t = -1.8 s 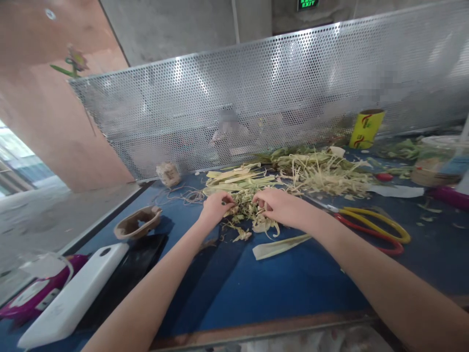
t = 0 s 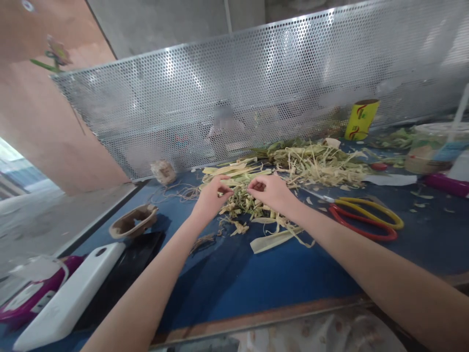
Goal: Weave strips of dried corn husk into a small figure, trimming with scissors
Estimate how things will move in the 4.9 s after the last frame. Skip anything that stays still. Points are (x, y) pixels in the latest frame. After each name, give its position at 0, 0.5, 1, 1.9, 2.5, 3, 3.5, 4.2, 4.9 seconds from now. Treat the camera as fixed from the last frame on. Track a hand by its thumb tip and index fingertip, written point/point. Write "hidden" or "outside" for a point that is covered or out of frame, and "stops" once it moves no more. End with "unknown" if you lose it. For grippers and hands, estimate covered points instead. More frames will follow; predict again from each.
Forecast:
left hand: (233, 195)/(231, 180) (238, 201)/(240, 181) (238, 202)/(240, 182) (242, 186)/(235, 175) (207, 217)/(206, 199) (212, 212)/(217, 193) (209, 200)/(212, 185) (203, 246)/(212, 232) (219, 207)/(216, 182)
right hand: (249, 191)/(250, 193) (249, 192)/(249, 194) (250, 191)/(249, 193) (243, 190)/(245, 192) (250, 188)/(255, 192) (240, 226)/(232, 225) (245, 223)/(245, 227) (228, 237)/(219, 218) (238, 231)/(234, 222)

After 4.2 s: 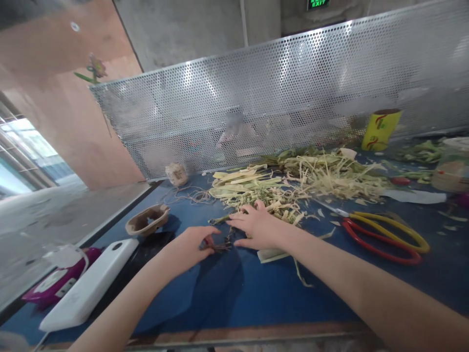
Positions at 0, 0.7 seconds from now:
left hand: (211, 250)/(220, 236) (228, 212)/(226, 186)
right hand: (235, 243)/(227, 223) (246, 238)/(242, 228)

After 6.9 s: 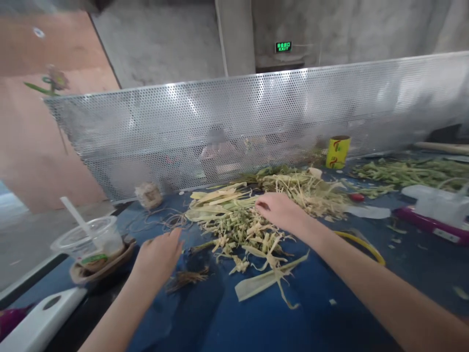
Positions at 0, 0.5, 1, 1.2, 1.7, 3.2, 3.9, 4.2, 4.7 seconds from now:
wide pale corn husk strip: (259, 283) (259, 283) (244, 283) (243, 262) (242, 240) (242, 287) (238, 278) (245, 269) (246, 274)
right hand: (259, 206)/(257, 212) (220, 238)/(223, 239) (253, 291)/(258, 289) (247, 260)/(251, 264) (231, 224)/(232, 208) (241, 241)/(238, 242) (237, 241)/(228, 233) (238, 235)/(231, 231) (238, 238)/(234, 236)

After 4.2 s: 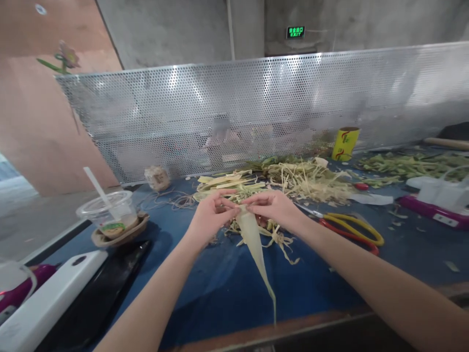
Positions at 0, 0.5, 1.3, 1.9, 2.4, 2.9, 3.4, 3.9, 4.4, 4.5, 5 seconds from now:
left hand: (243, 210)/(238, 193) (243, 208)/(241, 209) (239, 198)/(238, 200) (244, 215)/(245, 215) (241, 211)/(243, 209) (242, 215)/(245, 212) (244, 216)/(243, 215) (245, 215)/(244, 215) (239, 216)/(247, 215) (238, 215)/(245, 215) (248, 216)/(246, 205)
right hand: (247, 209)/(241, 207) (247, 211)/(243, 210) (242, 210)/(241, 214) (245, 213)/(239, 206) (246, 207)/(242, 208) (246, 211)/(245, 210) (244, 215)/(244, 215) (245, 218)/(246, 216) (247, 212)/(246, 212) (245, 212)/(245, 211) (248, 215)/(246, 206)

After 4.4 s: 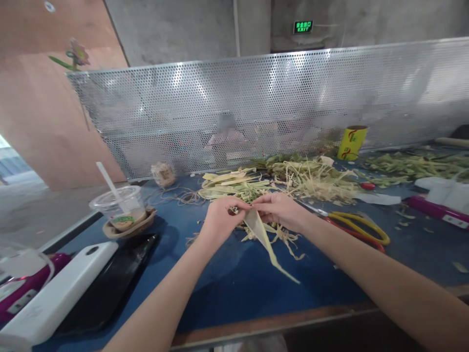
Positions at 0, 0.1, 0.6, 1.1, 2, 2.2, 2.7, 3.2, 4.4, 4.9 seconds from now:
wide pale corn husk strip: (259, 232) (256, 235) (261, 238) (260, 237) (267, 244) (258, 249) (252, 250) (252, 252) (261, 250) (259, 250)
left hand: (244, 211)/(252, 211) (243, 210)/(250, 210) (253, 212)/(250, 201) (247, 215)/(251, 212) (245, 220)/(249, 225) (248, 221)/(250, 221) (242, 222)/(247, 225) (247, 223)/(250, 227) (249, 222)/(250, 220) (250, 221)/(248, 219)
right hand: (252, 208)/(251, 208) (250, 208)/(249, 207) (253, 210)/(251, 202) (251, 213)/(249, 213) (252, 216)/(249, 221) (253, 218)/(251, 223) (254, 222)/(253, 225) (248, 222)/(254, 226) stops

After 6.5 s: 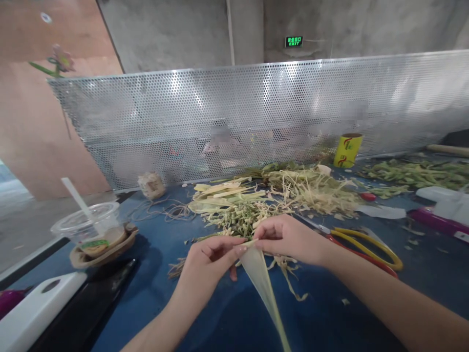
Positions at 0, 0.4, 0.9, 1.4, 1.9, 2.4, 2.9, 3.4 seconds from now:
wide pale corn husk strip: (261, 280) (259, 277) (261, 280) (256, 280) (256, 280) (261, 276) (248, 282) (249, 283)
right hand: (253, 247)/(257, 251) (249, 248)/(253, 248) (250, 247)/(253, 251) (248, 248)/(252, 250) (249, 248)/(251, 248) (253, 245)/(248, 244) (250, 255)/(246, 245) (248, 256)/(251, 249)

